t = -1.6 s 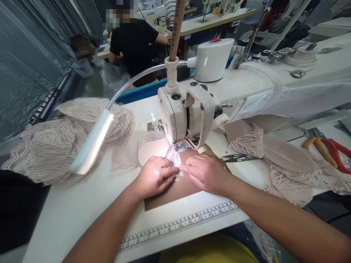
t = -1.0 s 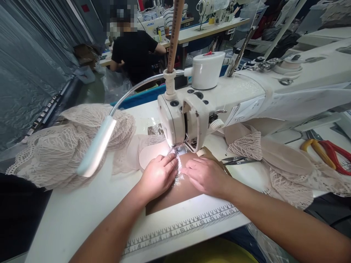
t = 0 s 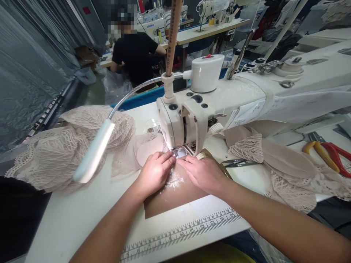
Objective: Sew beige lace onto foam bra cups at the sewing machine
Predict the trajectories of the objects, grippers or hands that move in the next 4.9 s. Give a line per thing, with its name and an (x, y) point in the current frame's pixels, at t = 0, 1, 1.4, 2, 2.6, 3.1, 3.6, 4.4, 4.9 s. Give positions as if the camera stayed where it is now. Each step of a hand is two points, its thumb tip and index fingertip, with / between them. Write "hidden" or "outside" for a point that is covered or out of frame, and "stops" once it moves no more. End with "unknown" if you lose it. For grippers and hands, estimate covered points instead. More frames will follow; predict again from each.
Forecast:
foam bra cup with beige lace: (154, 152) (151, 153) (162, 169) (162, 169) (159, 170) (161, 169) (157, 168) (155, 165) (153, 163)
left hand: (169, 165)/(178, 158) (171, 166)/(169, 154) (177, 177)/(170, 178) (170, 179)/(173, 185) (175, 173)/(168, 185) (182, 193)/(177, 189) (176, 181)/(179, 178) (179, 181)/(181, 167) (177, 178)/(180, 164)
right hand: (188, 166)/(179, 162) (188, 166)/(178, 162) (189, 167)/(181, 165) (188, 167)/(184, 170) (176, 178)/(178, 175) (187, 177)/(185, 182) (187, 177)/(190, 182) (186, 176)/(186, 177) (186, 174)/(185, 174)

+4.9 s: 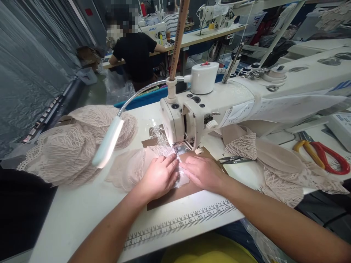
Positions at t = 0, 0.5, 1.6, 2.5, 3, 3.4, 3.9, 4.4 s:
foam bra cup with beige lace: (155, 159) (152, 156) (148, 154) (142, 152) (139, 153) (141, 154) (162, 192) (163, 190)
small black thread snips: (233, 160) (233, 160) (233, 160) (233, 160) (233, 160) (230, 160) (225, 160) (226, 165)
left hand: (178, 172)/(180, 160) (175, 167)/(178, 158) (168, 164)/(178, 157) (169, 162)/(168, 152) (161, 158)/(165, 155) (155, 157)/(160, 155) (165, 192)/(169, 180) (161, 169)/(160, 167)
right hand: (185, 169)/(184, 170) (185, 168)/(181, 166) (184, 169)/(181, 168) (182, 167)/(178, 166) (189, 174)/(183, 170) (229, 167)/(223, 170) (237, 163)/(223, 159) (231, 168)/(222, 162)

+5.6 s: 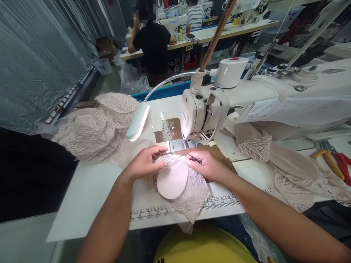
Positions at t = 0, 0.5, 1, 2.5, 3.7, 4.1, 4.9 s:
foam bra cup with beige lace: (177, 182) (176, 187) (176, 187) (178, 190) (177, 197) (179, 195) (179, 194)
small black thread snips: (194, 159) (192, 162) (190, 161) (188, 163) stops
left hand: (166, 163)/(168, 150) (182, 166)/(179, 166) (181, 166)/(183, 167) (183, 167)/(180, 170) (186, 173)/(177, 178) (182, 172)/(176, 173) (183, 171)/(170, 174)
right hand: (188, 161)/(194, 166) (185, 163)/(183, 166) (187, 163)/(179, 159) (186, 165)/(181, 164) stops

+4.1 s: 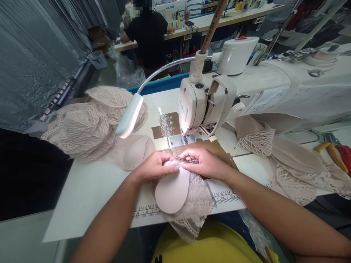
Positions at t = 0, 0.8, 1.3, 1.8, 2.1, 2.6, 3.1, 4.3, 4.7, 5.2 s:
foam bra cup with beige lace: (177, 193) (178, 192) (178, 191) (179, 185) (180, 184) (181, 186) (182, 182) (181, 196) (180, 189) (179, 188)
small black thread snips: (187, 160) (186, 161) (184, 155) (191, 158) (190, 156) (191, 152) (195, 150) (192, 163) (192, 158) (188, 160)
left hand: (180, 169)/(174, 170) (182, 168)/(168, 172) (182, 168)/(170, 172) (173, 159)/(173, 162) (177, 162)/(176, 168) (177, 160)/(177, 167) (179, 162)/(179, 166) (176, 180)/(180, 171) (182, 165)/(178, 165) (180, 164)/(180, 164)
right hand: (182, 165)/(180, 163) (183, 163)/(180, 163) (182, 158)/(180, 158) (184, 162)/(184, 166) (183, 159)/(190, 166) (182, 157)/(190, 161) (188, 152)/(191, 159) (185, 173)/(187, 173) (185, 161)/(182, 157) (185, 165)/(177, 159)

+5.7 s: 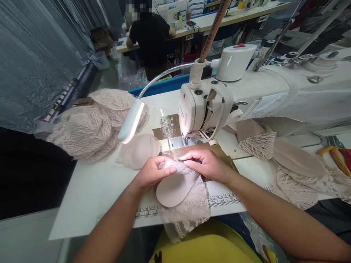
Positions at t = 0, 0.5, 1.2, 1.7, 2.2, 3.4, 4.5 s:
foam bra cup with beige lace: (180, 190) (181, 193) (177, 196) (206, 196) (202, 194) stops
foam bra cup with beige lace: (141, 150) (141, 150) (145, 151) (147, 166) (152, 188) (157, 190) (157, 190)
small black thread snips: (189, 161) (183, 166) (177, 191) (192, 160) (173, 156) (173, 161) (172, 162)
left hand: (177, 169)/(176, 167) (180, 172)/(178, 177) (150, 147)/(147, 132) (156, 152)/(158, 155) (161, 160)/(159, 161) (169, 166)/(167, 168) (170, 167)/(165, 171)
right hand: (185, 163)/(178, 161) (181, 170)/(173, 167) (183, 187)/(175, 188) (189, 162)/(188, 167) (166, 160)/(170, 164) (167, 165)/(166, 161) (167, 166)/(167, 164)

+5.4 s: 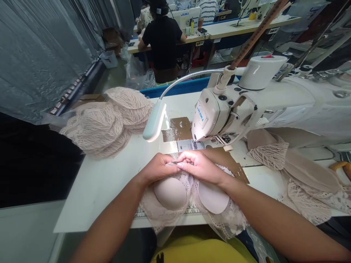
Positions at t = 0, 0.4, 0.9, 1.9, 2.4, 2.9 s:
foam bra cup with beige lace: (169, 193) (171, 195) (165, 185) (172, 191) (173, 192) (174, 192)
small black thread snips: (182, 162) (182, 163) (184, 155) (184, 162) stops
left hand: (181, 169)/(176, 174) (181, 168)/(179, 172) (165, 161)/(162, 164) (178, 165)/(178, 167) (180, 168)/(173, 171) (181, 166)/(180, 170)
right hand: (177, 165)/(178, 165) (176, 171)/(173, 162) (179, 158)/(188, 165) (180, 166)/(176, 162) (181, 167)/(178, 164) (179, 168)/(176, 159)

